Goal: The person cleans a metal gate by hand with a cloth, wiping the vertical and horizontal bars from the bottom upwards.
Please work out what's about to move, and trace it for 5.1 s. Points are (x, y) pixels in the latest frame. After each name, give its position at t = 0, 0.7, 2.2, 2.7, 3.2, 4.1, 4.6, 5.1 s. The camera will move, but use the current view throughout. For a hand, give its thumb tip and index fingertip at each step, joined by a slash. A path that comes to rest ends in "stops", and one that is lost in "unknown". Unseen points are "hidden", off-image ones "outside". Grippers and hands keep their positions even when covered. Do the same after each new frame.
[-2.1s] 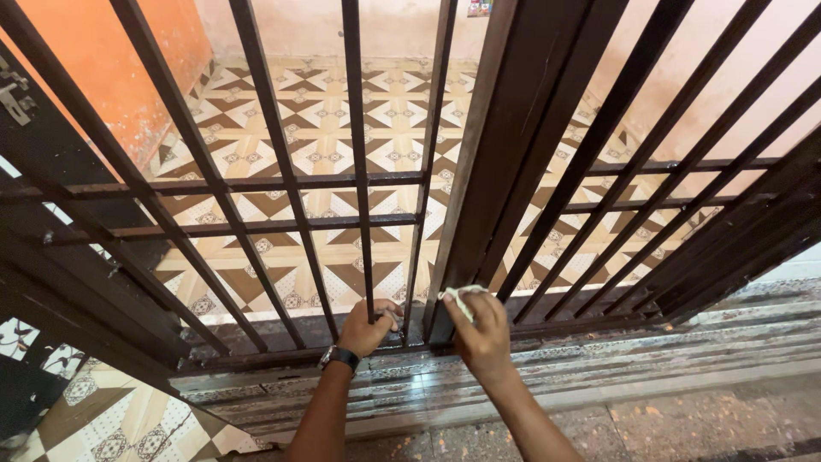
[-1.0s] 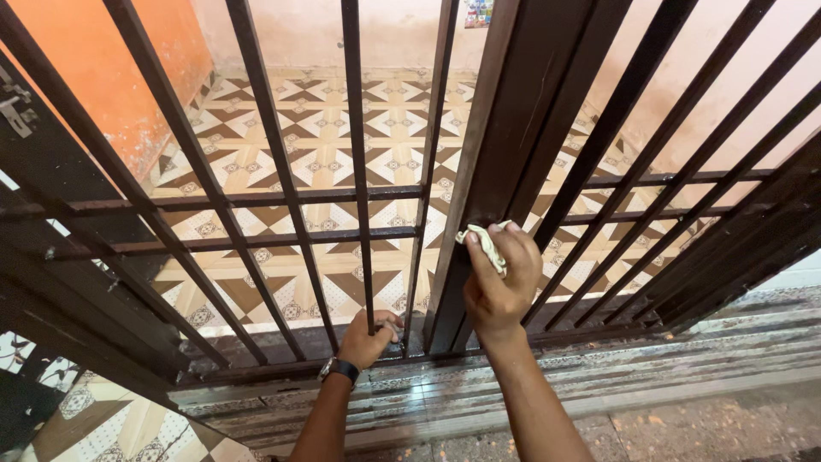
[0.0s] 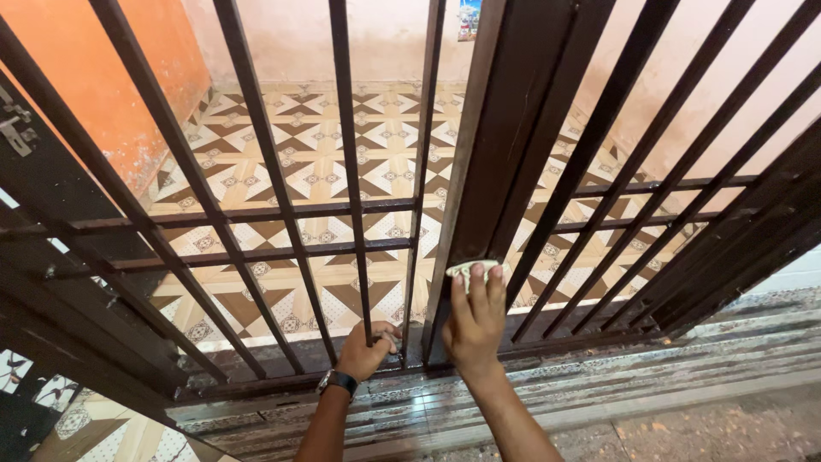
small cream cloth: (475, 269) (481, 249) (465, 317) (455, 342) (448, 368) (438, 378) (468, 363) (466, 366)
right hand: (468, 297)/(456, 272) (472, 269)/(453, 245) (429, 338)/(443, 316) (423, 360)/(434, 341) (424, 391)/(429, 369) (446, 394)/(432, 377) (469, 370)/(474, 356) (460, 365)/(465, 341)

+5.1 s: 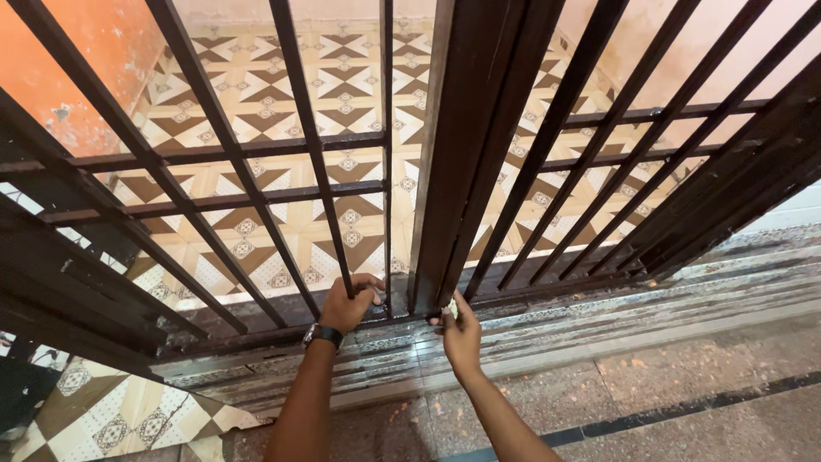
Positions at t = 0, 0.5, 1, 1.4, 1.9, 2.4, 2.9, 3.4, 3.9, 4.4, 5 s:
small cream cloth: (450, 309) (452, 305) (457, 297) (457, 286) (461, 283) (458, 289) (451, 310) (469, 251) (473, 257) (462, 281) (506, 161)
right hand: (444, 308)/(450, 285) (449, 304)/(453, 280) (449, 306)/(455, 278) (456, 299)/(461, 265) (456, 292)/(463, 259) (454, 301)/(463, 266) (448, 321)/(450, 286) (467, 266)/(476, 224) (470, 267)/(478, 230) (443, 289)/(466, 244) (493, 178)/(521, 116)

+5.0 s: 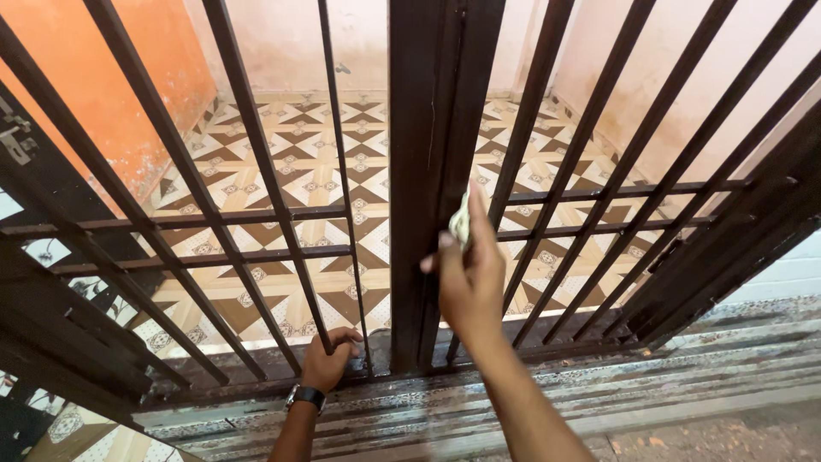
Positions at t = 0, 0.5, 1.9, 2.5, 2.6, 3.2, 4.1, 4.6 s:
small cream cloth: (460, 225) (444, 277) (429, 374) (448, 364) (448, 348) (436, 364) (441, 390) (443, 404)
left hand: (344, 346)/(358, 340) (343, 345)/(356, 340) (344, 343)/(357, 340) (348, 342)/(361, 337) (347, 340)/(361, 337) (349, 341)/(361, 337) (345, 345)/(358, 342) (374, 396)/(344, 372)
right hand: (448, 240)/(473, 185) (431, 293)/(452, 237) (429, 388)/(434, 347) (453, 374)/(453, 360) (457, 365)/(453, 349) (443, 391)/(443, 345) (446, 390)/(440, 343) (460, 402)/(449, 385)

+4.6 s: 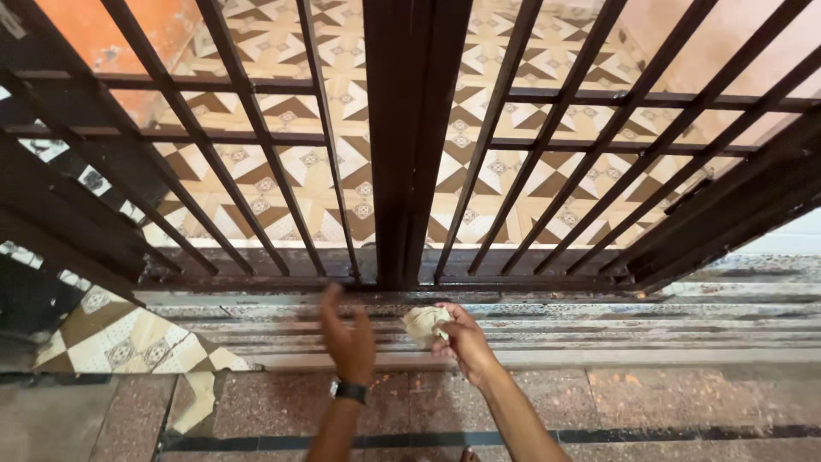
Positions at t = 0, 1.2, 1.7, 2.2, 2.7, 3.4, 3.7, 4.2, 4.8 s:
small cream cloth: (426, 323) (448, 337) (445, 329) (443, 336) (447, 339) (388, 337) (407, 293) (430, 275) (425, 275)
left hand: (359, 308)/(331, 283) (427, 329)/(439, 331) (443, 332)/(445, 326) (441, 333)/(436, 334) (431, 336)/(422, 326) (387, 335)/(382, 337) (412, 285)/(405, 291) (432, 279)/(429, 269) (424, 284)/(422, 259)
right hand: (442, 324)/(434, 307) (467, 322)/(460, 317) (458, 340)/(447, 325) (454, 336)/(439, 342) (453, 337)/(448, 325) (483, 301)/(487, 279) (518, 286)/(525, 266) (526, 282)/(538, 256) (476, 246)/(467, 233)

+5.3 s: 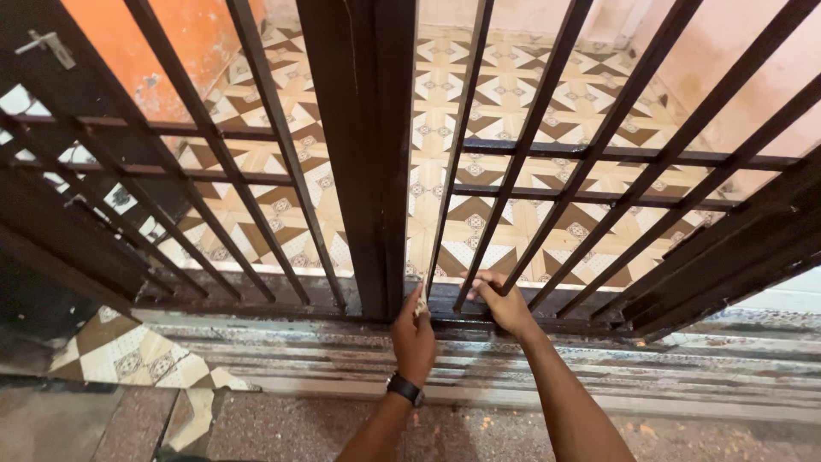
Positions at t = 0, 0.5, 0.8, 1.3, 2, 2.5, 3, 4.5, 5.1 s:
small cream cloth: (422, 300) (424, 298) (423, 312) (433, 287) (429, 290) (445, 217) (437, 238) (427, 293) (417, 314)
left hand: (425, 317)/(421, 289) (428, 306)/(425, 276) (427, 326)/(422, 294) (432, 303)/(429, 267) (432, 298)/(425, 260) (444, 245)/(437, 198) (441, 248)/(437, 211) (430, 308)/(421, 271) (419, 331)/(417, 307)
right hand: (476, 283)/(463, 276) (477, 284)/(463, 282) (478, 287)/(468, 288) stops

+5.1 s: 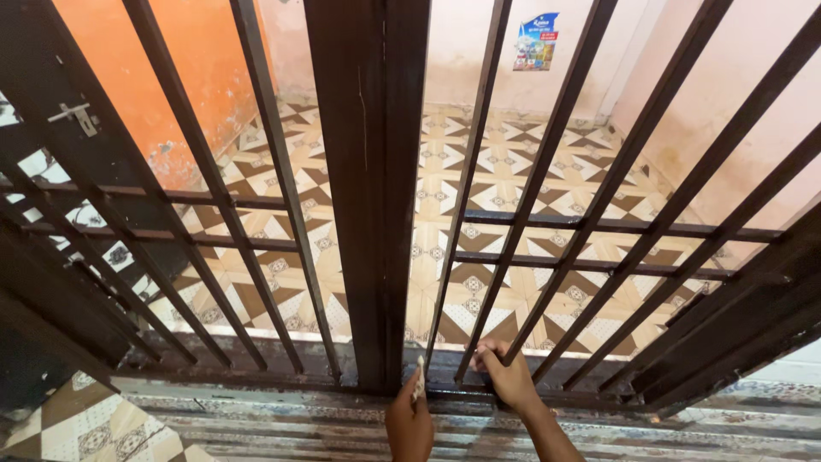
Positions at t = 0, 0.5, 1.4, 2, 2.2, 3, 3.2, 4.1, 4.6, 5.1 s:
small cream cloth: (418, 381) (420, 381) (418, 379) (416, 411) (426, 431) (456, 393) (438, 392) (431, 398) (458, 384) (439, 375)
left hand: (420, 400)/(418, 373) (422, 398)/(420, 372) (422, 391)/(422, 368) (410, 415)/(414, 406) (416, 434)/(420, 426) (351, 352)/(315, 329) (347, 321)/(350, 313) (338, 319)/(348, 337) stops
right hand: (482, 349)/(473, 352) (482, 349)/(474, 355) (482, 344)/(475, 351) (486, 351)/(498, 330) (459, 443)/(487, 418) (449, 386)/(458, 386) (435, 387)/(432, 392) (430, 398)/(422, 396) (455, 395)/(454, 374) (437, 382)/(429, 361)

